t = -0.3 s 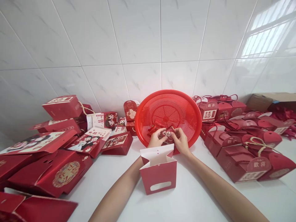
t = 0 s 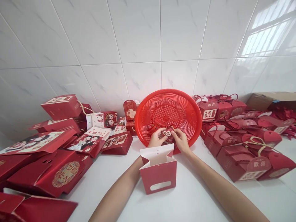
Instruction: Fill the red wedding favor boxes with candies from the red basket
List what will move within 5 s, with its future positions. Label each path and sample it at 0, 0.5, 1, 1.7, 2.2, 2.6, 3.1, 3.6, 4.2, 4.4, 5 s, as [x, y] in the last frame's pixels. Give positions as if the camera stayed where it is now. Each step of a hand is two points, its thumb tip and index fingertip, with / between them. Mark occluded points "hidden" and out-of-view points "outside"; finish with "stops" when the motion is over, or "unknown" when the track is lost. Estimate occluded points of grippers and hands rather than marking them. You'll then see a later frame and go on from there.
red plastic basket: [168, 120] [169, 120] [169, 119] [169, 119] [168, 120] [169, 120] [172, 122] [170, 120] [178, 118] [173, 122] [168, 123]
left hand: [169, 136]/[167, 128] [170, 136]/[164, 131] [172, 136]/[168, 129] [172, 135]/[173, 134] stops

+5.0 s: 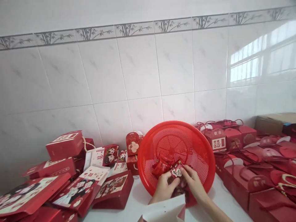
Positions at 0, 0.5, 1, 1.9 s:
red plastic basket: [176, 159] [175, 156] [175, 152] [175, 163]
left hand: [182, 178]/[183, 174] [180, 173]/[181, 173] [169, 168]/[170, 164] [166, 184]/[167, 187]
right hand: [179, 167]/[178, 172] [181, 165]/[181, 172] [180, 167]/[180, 163] [185, 179]/[191, 190]

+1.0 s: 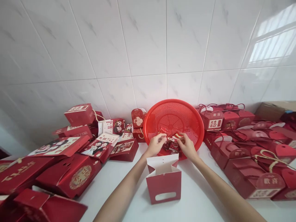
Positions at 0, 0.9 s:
red plastic basket: [173, 127] [173, 135]
left hand: [167, 138]/[168, 136] [164, 147]/[165, 150]
right hand: [176, 138]/[177, 136] [180, 145]/[183, 153]

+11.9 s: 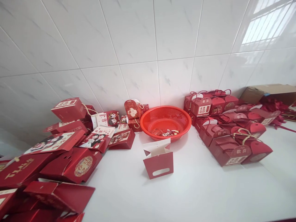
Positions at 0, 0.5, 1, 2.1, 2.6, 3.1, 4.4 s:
open red favor box with handle slot: [158, 161] [158, 161] [158, 161] [160, 157] stops

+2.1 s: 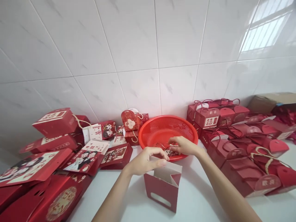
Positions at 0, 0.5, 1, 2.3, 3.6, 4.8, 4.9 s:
left hand: [167, 162]/[166, 163] [160, 149]/[160, 157] [166, 154]/[163, 159] [162, 164]/[161, 165] [163, 143]/[163, 136] [163, 160]/[163, 161] [164, 163]/[166, 159]
right hand: [169, 148]/[169, 147] [174, 158]/[167, 148] [172, 150]/[169, 143] [172, 147]/[166, 135] [163, 140]/[162, 142] [172, 157]/[167, 152] [172, 152]/[168, 150]

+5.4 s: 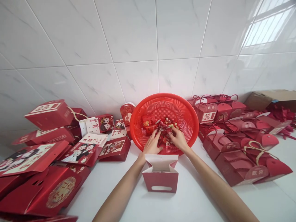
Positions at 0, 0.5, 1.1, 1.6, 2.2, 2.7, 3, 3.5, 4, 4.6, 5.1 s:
red plastic basket: [164, 124] [163, 123] [163, 122] [162, 121] [161, 122] [161, 122] [162, 121] [164, 124] [167, 130] stops
small red candy packet: hidden [170, 128] [171, 129] [174, 126] [180, 123] [179, 125] [180, 123] [182, 123] [178, 126] [171, 130] [172, 129]
red and white wrapped candy: hidden hidden [158, 131] [155, 126] [156, 128] [157, 131] [160, 136] [165, 142] [159, 125] [159, 134] [158, 132]
left hand: [161, 147]/[162, 131] [168, 143]/[165, 137] [164, 133]/[163, 130] [159, 127]/[159, 126] [156, 130]/[156, 125] [159, 134]/[160, 129] [174, 143]/[174, 144] [173, 151]/[174, 142] [162, 128]/[160, 122] [165, 136]/[168, 133] [166, 134]/[165, 127]
right hand: [169, 133]/[167, 132] [169, 128]/[170, 129] [171, 126]/[171, 127] [172, 126]/[173, 126] [178, 121]/[178, 121] [176, 122]/[178, 124] [178, 121]/[180, 122] [179, 121]/[180, 122] [175, 124]/[175, 125] [167, 128]/[167, 128] [166, 130]/[169, 130]

